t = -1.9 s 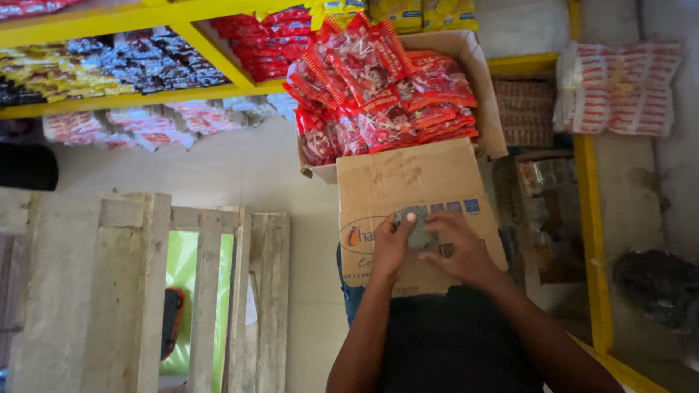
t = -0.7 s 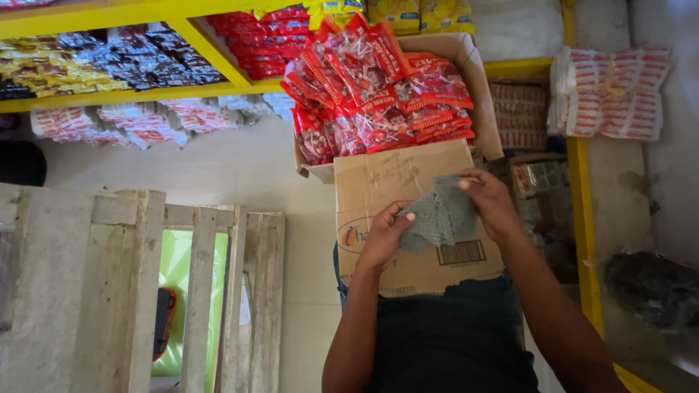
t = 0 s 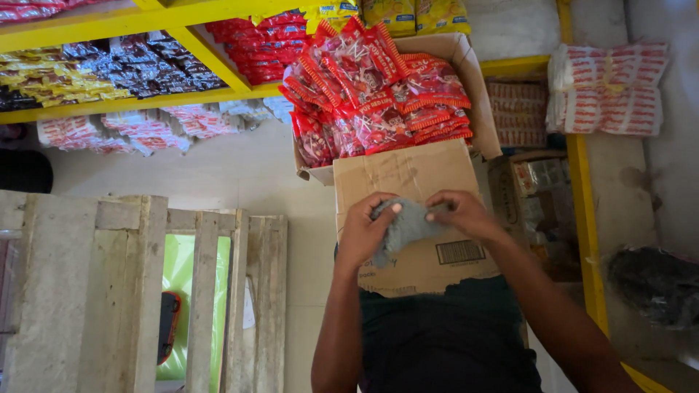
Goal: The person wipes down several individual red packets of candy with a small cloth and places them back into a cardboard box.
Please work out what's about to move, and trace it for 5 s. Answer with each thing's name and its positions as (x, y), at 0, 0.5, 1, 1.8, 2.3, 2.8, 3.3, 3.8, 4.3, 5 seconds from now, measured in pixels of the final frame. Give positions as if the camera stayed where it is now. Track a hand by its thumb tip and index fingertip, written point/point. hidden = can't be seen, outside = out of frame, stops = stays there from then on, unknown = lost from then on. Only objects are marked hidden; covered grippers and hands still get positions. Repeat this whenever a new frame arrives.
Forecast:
small grey cloth: (406, 224) (419, 186) (418, 201) (415, 211) (419, 193) (414, 205) (431, 198) (449, 201) (458, 190) (462, 215)
red Rackey lollipop packet: (430, 83) (430, 83) (430, 83) (430, 83) (430, 83) (430, 83) (430, 83) (439, 88) (457, 115) (426, 230)
left hand: (396, 210)/(400, 202) (384, 205)/(375, 201) (402, 209)/(396, 208) (411, 213)/(403, 210) (409, 202)/(410, 187) (398, 207)/(401, 190) (405, 176)/(404, 172) (431, 103)/(426, 112) (426, 123)/(428, 124) (399, 223)/(401, 213)
right hand: (430, 219)/(427, 208) (468, 166)/(472, 160) (444, 189)/(449, 186) (438, 206)/(424, 190) (438, 192)/(443, 180) (439, 188)/(436, 174) (440, 206)/(438, 196) (452, 205)/(455, 185) (465, 183)/(470, 172) (449, 230)/(452, 201)

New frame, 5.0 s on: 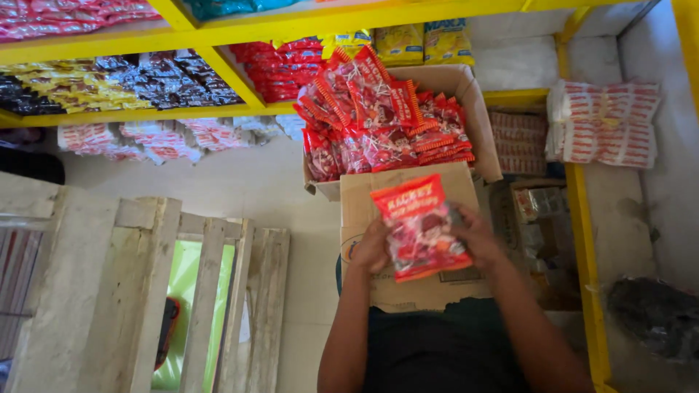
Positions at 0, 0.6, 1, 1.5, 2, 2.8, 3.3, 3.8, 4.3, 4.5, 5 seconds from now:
small grey cloth: (455, 218) (446, 223) (445, 221) (410, 235) (421, 242) (418, 229) (407, 230) (412, 218) (408, 230) (413, 215) (407, 240)
red Rackey lollipop packet: (421, 227) (410, 236) (410, 232) (405, 231) (404, 232) (403, 231) (401, 232) (401, 234) (409, 238) (403, 234) (397, 227)
left hand: (396, 224)/(398, 216) (379, 222)/(390, 222) (383, 225)/(397, 224) (385, 227)/(397, 225) (389, 232)/(394, 222) (392, 232)/(395, 227) (385, 226)/(393, 223) (386, 227)/(395, 226) (388, 228)/(400, 228) (385, 224)/(398, 225) (378, 223)/(391, 223)
right hand: (442, 231)/(446, 205) (430, 242)/(437, 216) (432, 237)/(439, 211) (424, 229)/(426, 214) (429, 238)/(427, 227) (393, 250)/(428, 210) (418, 275)/(395, 243) (409, 247)/(404, 211) (424, 231)/(416, 219) (429, 225)/(417, 197) (424, 269)/(405, 238)

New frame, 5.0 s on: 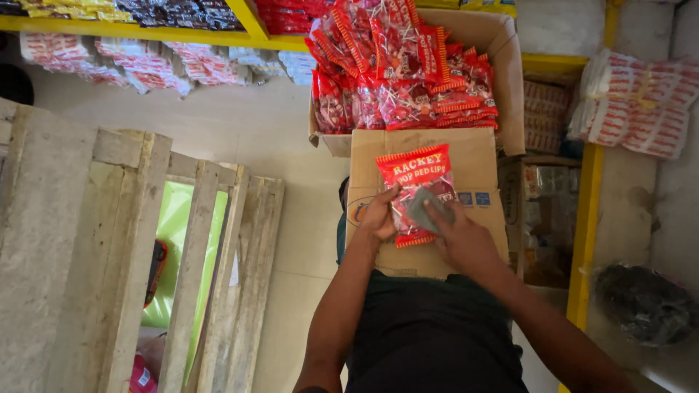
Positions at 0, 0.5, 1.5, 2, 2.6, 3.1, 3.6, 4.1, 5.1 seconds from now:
small grey cloth: (428, 209) (439, 207) (421, 235) (432, 206) (442, 185) (426, 225) (407, 211) (425, 200) (413, 212)
red Rackey lollipop packet: (421, 194) (422, 197) (414, 201) (415, 203) (417, 205) (409, 189) (399, 184) stops
left hand: (395, 187)/(407, 188) (398, 185)/(410, 187) (384, 197)/(386, 201) (387, 197)/(392, 198) (386, 199)/(388, 201) (384, 195)/(383, 196) (371, 189)/(384, 184) (372, 193)/(384, 185) (380, 193)/(385, 192)
right hand: (442, 240)/(426, 206) (465, 231)/(439, 199) (442, 255)/(412, 245) (450, 228)/(425, 210) (466, 215)/(437, 189) (451, 251)/(418, 231) (416, 240)/(397, 212) (437, 229)/(427, 191) (423, 236)/(414, 216)

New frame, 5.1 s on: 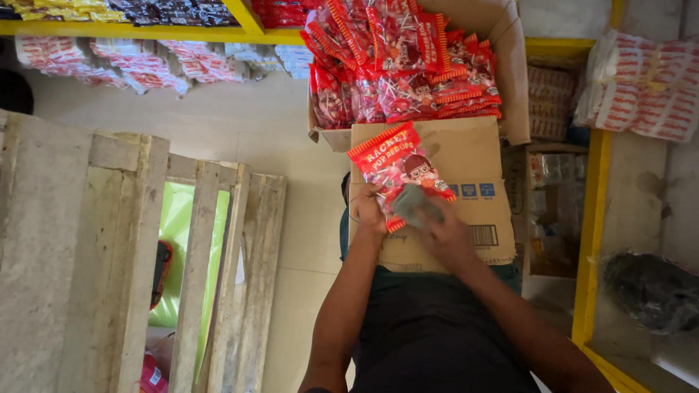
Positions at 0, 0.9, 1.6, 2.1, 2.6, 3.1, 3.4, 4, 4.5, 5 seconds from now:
small grey cloth: (414, 204) (437, 182) (427, 198) (406, 213) (439, 190) (425, 188) (444, 157) (397, 165) (439, 144) (418, 155)
red Rackey lollipop packet: (401, 176) (401, 174) (402, 175) (402, 172) (411, 178) (423, 185) stops
left hand: (381, 185)/(385, 184) (384, 183)/(392, 181) (384, 182)/(394, 179) (384, 180)/(389, 181) (386, 188)/(397, 181) (400, 197)/(409, 188) (401, 206)/(408, 187) (404, 216)/(413, 193) (404, 214)/(412, 188) (405, 212)/(413, 184)
right hand: (425, 227)/(416, 207) (450, 207)/(436, 181) (437, 221)/(420, 195) (417, 237)/(401, 214) (453, 217)/(438, 186) (443, 211)/(422, 183) (456, 180)/(440, 149) (417, 185)/(390, 164) (451, 167)/(436, 142) (427, 180)/(414, 152)

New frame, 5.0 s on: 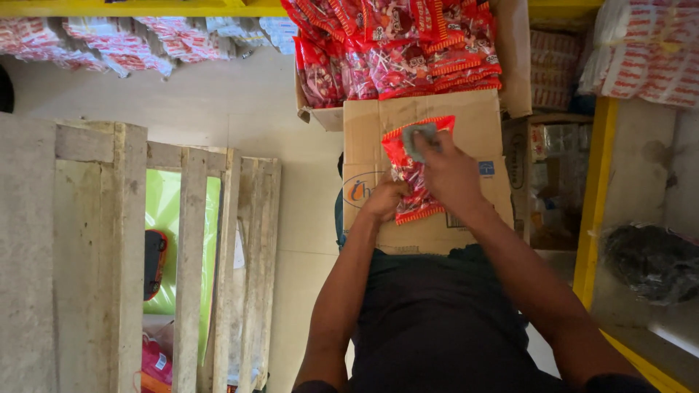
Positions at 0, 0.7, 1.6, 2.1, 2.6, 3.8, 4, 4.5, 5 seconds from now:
small grey cloth: (418, 140) (415, 141) (411, 157) (428, 131) (447, 130) (419, 136) (436, 128) (411, 147) (397, 158)
right hand: (428, 166)/(414, 137) (432, 163)/(412, 139) (422, 183)/(406, 153) (442, 154)/(425, 126) (454, 159)/(445, 127) (436, 154)/(414, 131) (450, 150)/(435, 126) (425, 172)/(407, 143) (414, 176)/(389, 153)

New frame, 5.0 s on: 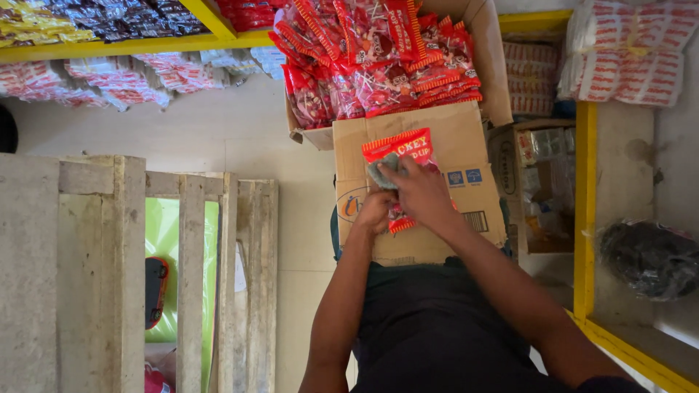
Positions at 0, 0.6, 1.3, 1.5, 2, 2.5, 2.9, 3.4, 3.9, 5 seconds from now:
small grey cloth: (384, 171) (409, 140) (402, 159) (383, 173) (410, 143) (425, 141) (410, 154) (402, 184) (393, 213) (397, 146)
left hand: (395, 200)/(397, 186) (399, 203)/(398, 181) (396, 209)/(399, 183) (397, 208)/(401, 185) (396, 211)/(399, 185) (395, 209)/(395, 186) (394, 210)/(397, 185) (386, 184)/(395, 176) (364, 170)/(396, 171) (396, 205)/(398, 178)
right hand: (402, 187)/(376, 167) (425, 158)/(406, 136) (417, 178)/(398, 155) (398, 194)/(378, 174) (426, 160)/(404, 139) (434, 170)/(423, 135) (421, 179)/(408, 149) (415, 207)/(396, 180) (410, 236)/(386, 212) (412, 162)/(393, 140)

